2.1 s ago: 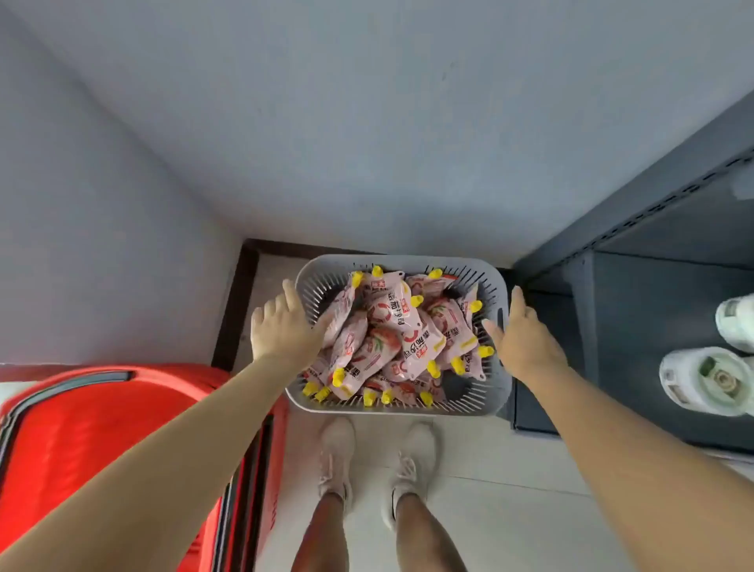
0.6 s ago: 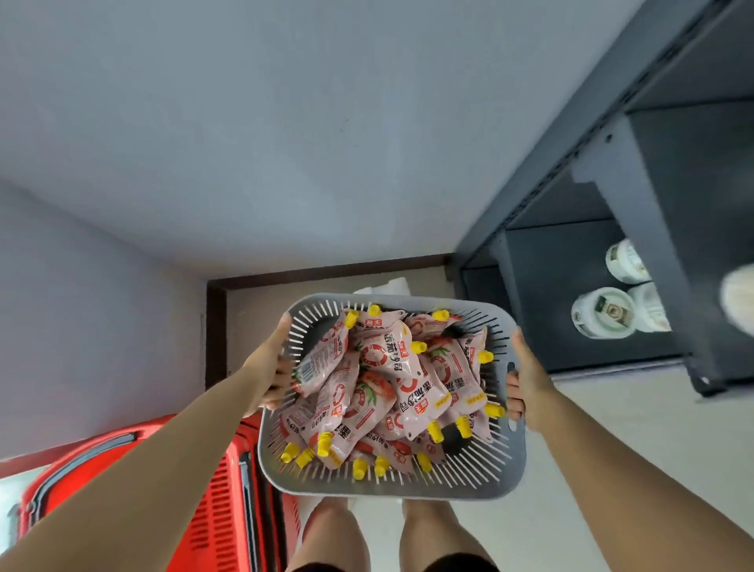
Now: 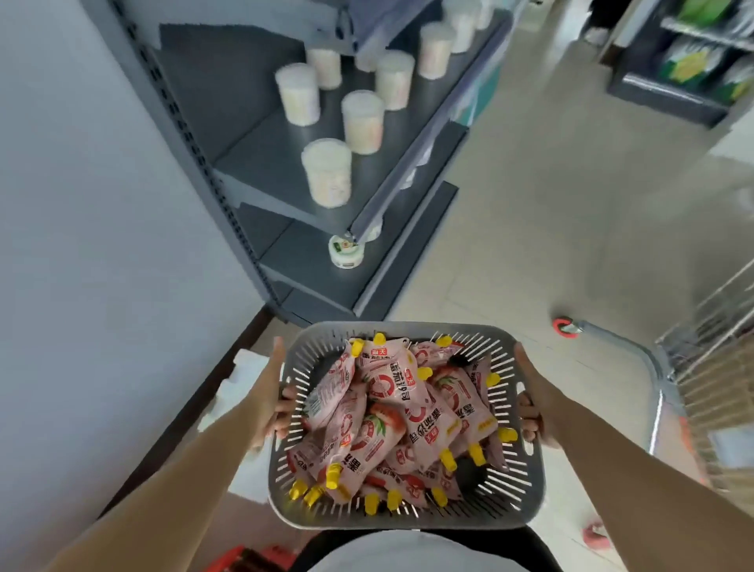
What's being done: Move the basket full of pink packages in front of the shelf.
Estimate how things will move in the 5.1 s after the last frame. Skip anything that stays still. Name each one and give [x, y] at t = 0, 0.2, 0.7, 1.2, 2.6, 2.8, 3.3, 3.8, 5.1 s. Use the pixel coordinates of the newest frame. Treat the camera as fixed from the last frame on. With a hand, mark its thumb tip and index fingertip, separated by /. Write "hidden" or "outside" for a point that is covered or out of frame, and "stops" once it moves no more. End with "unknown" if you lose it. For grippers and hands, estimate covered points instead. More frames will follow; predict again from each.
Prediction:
gray plastic basket: [406, 425] [476, 417] [612, 311] [628, 172] outside outside outside outside outside
left hand: [274, 334]/[276, 393] [365, 308]/[357, 360] [529, 208]/[502, 250] [581, 94]/[556, 129] outside outside outside outside outside
right hand: [518, 345]/[539, 401] [598, 364]/[608, 425] [717, 302]/[726, 331] [716, 182]/[706, 199] outside outside outside outside outside

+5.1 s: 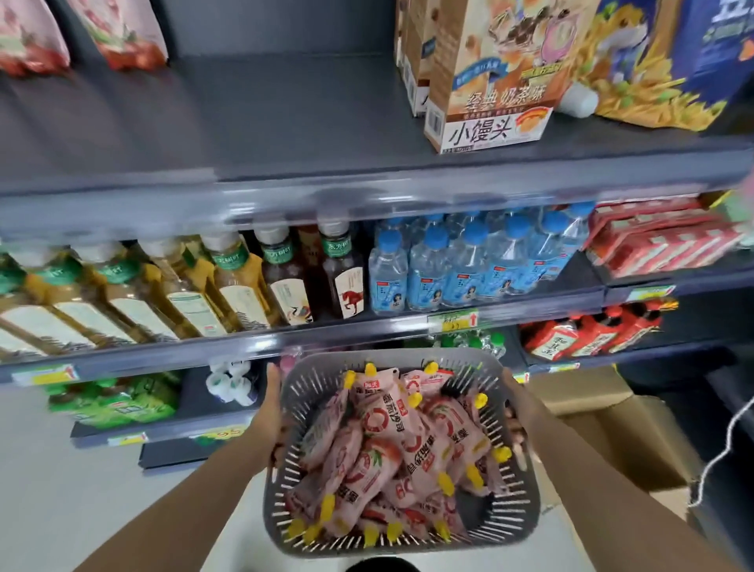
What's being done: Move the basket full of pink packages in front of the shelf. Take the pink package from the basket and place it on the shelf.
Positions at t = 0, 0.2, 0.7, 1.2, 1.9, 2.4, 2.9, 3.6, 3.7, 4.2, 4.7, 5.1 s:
pink ketchup pouch with yellow cap: [386, 414] [386, 414] [386, 414] [384, 414] [391, 409] [356, 403] [334, 417] [341, 416] [341, 416] [343, 417] [340, 421] [346, 410]
pink ketchup pouch with yellow cap: [423, 456] [423, 456] [423, 456] [423, 456] [423, 456] [423, 456] [427, 440] [430, 411] [431, 410] [435, 409] [444, 441] [455, 452]
left hand: [275, 365]/[295, 398] [279, 366]/[311, 418] [266, 372]/[280, 425] [328, 439]/[291, 405] [408, 446]/[380, 378] [385, 444]/[338, 359] [362, 455]/[309, 380] [366, 446]/[338, 377] [367, 444]/[340, 378] [365, 445]/[342, 379] [364, 448]/[341, 383] [366, 441]/[346, 363]
right hand: [503, 368]/[498, 405] [504, 368]/[515, 412] [502, 370]/[489, 409] [403, 392]/[424, 391] [399, 374]/[407, 385] [413, 388]/[421, 394] [454, 434]/[454, 436] [393, 413]/[414, 363] [385, 427]/[420, 378] [395, 413]/[426, 375] [397, 456]/[430, 407] [405, 460]/[460, 409]

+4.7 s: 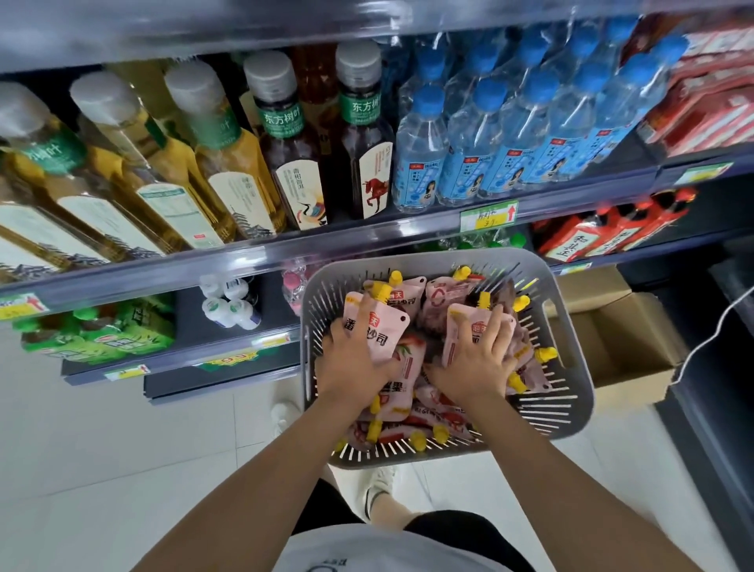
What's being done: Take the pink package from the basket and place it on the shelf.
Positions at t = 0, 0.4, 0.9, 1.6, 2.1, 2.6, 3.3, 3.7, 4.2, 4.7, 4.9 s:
pink ketchup pouch with yellow cap: [371, 334] [381, 320] [263, 270] hidden hidden outside outside hidden hidden hidden hidden
pink ketchup pouch with yellow cap: [477, 346] [491, 357] [444, 308] hidden outside outside outside outside outside hidden hidden
left hand: [398, 359]/[365, 294] [403, 352]/[372, 270] [337, 294]/[251, 165] unknown
right hand: [431, 364]/[462, 313] [441, 367]/[496, 313] [390, 327]/[492, 242] unknown

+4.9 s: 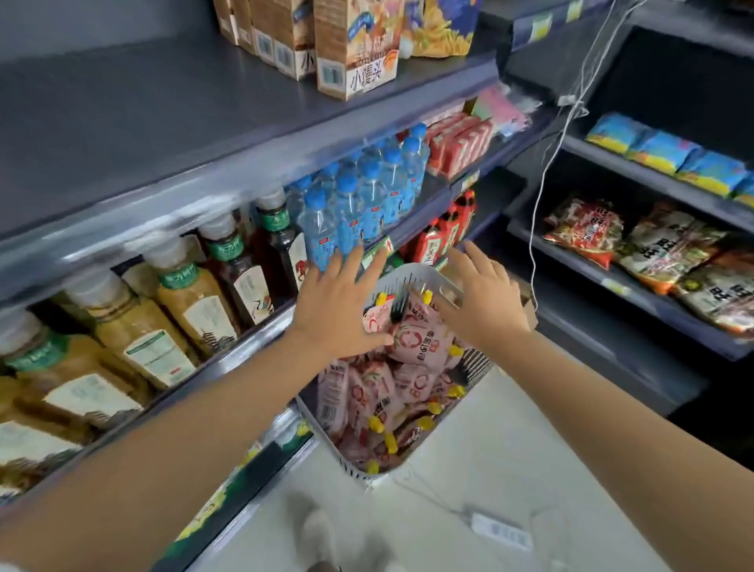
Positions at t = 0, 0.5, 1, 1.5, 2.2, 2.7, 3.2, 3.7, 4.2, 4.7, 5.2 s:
pink ketchup pouch with yellow cap: [421, 343] [421, 343] [406, 338] [406, 338] [412, 342] [355, 344] [361, 378] [357, 380] [349, 382] [367, 386] [366, 389]
pink ketchup pouch with yellow cap: [413, 382] [413, 382] [413, 382] [413, 382] [413, 382] [413, 382] [418, 370] [428, 351] [410, 355] stops
left hand: [399, 334]/[382, 240] [388, 379]/[368, 309] [387, 398]/[360, 349] [385, 386]/[357, 354] [443, 359]/[395, 313] [386, 368]/[332, 352] [391, 403]/[330, 374] [393, 403]/[331, 380] [385, 398]/[332, 385] [392, 407]/[337, 359] [398, 410]/[351, 365]
right hand: [435, 290]/[451, 244] [419, 342]/[419, 298] [394, 359]/[396, 318] [406, 360]/[398, 327] [428, 350]/[398, 332] [426, 364]/[404, 339] [424, 371]/[407, 366] [425, 352]/[430, 347] [393, 369]/[419, 338] [396, 375]/[430, 329] [398, 381]/[426, 341]

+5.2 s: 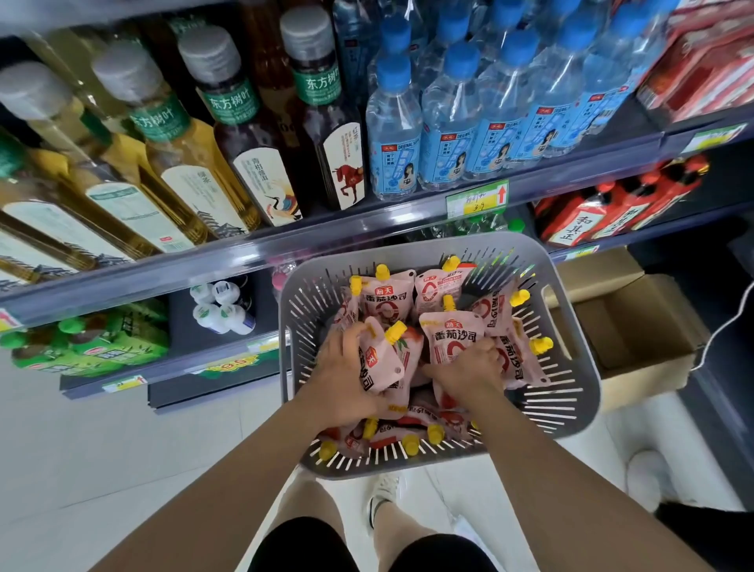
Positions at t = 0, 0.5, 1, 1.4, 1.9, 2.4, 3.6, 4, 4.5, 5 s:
pink ketchup pouch with yellow cap: [373, 360] [375, 358] [302, 360] hidden hidden outside outside outside outside outside
pink ketchup pouch with yellow cap: [455, 351] [456, 336] [471, 301] hidden hidden hidden outside hidden hidden hidden
left hand: [391, 406]/[370, 324] [396, 398]/[370, 338] [359, 359]/[294, 295] unknown
right hand: [420, 370]/[487, 342] [422, 349]/[469, 299] [424, 318]/[497, 215] outside unknown

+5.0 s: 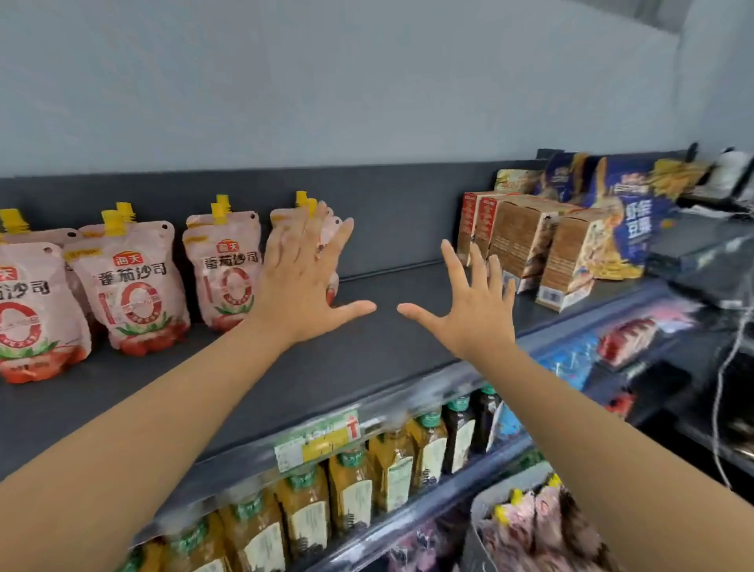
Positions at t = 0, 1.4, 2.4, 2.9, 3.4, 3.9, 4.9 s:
pink ketchup pouch with yellow cap: hidden [600, 512] [596, 521] [562, 507] [522, 522] [518, 533] [540, 529]
pink ketchup pouch with yellow cap: hidden [647, 542] [647, 542] [637, 540] [623, 531] [576, 529] [580, 528]
left hand: [374, 301]/[345, 220] outside/[551, 507] [639, 569]/[583, 477] [597, 535]/[540, 461] [562, 529]/[498, 482] [556, 533]/[489, 493] [571, 550]/[515, 481]
right hand: [403, 303]/[449, 238] [622, 561]/[632, 512] [604, 494]/[606, 508] [626, 538]/[628, 507] [610, 502]/[605, 510] [559, 526]/[541, 513] [572, 548]/[586, 509]

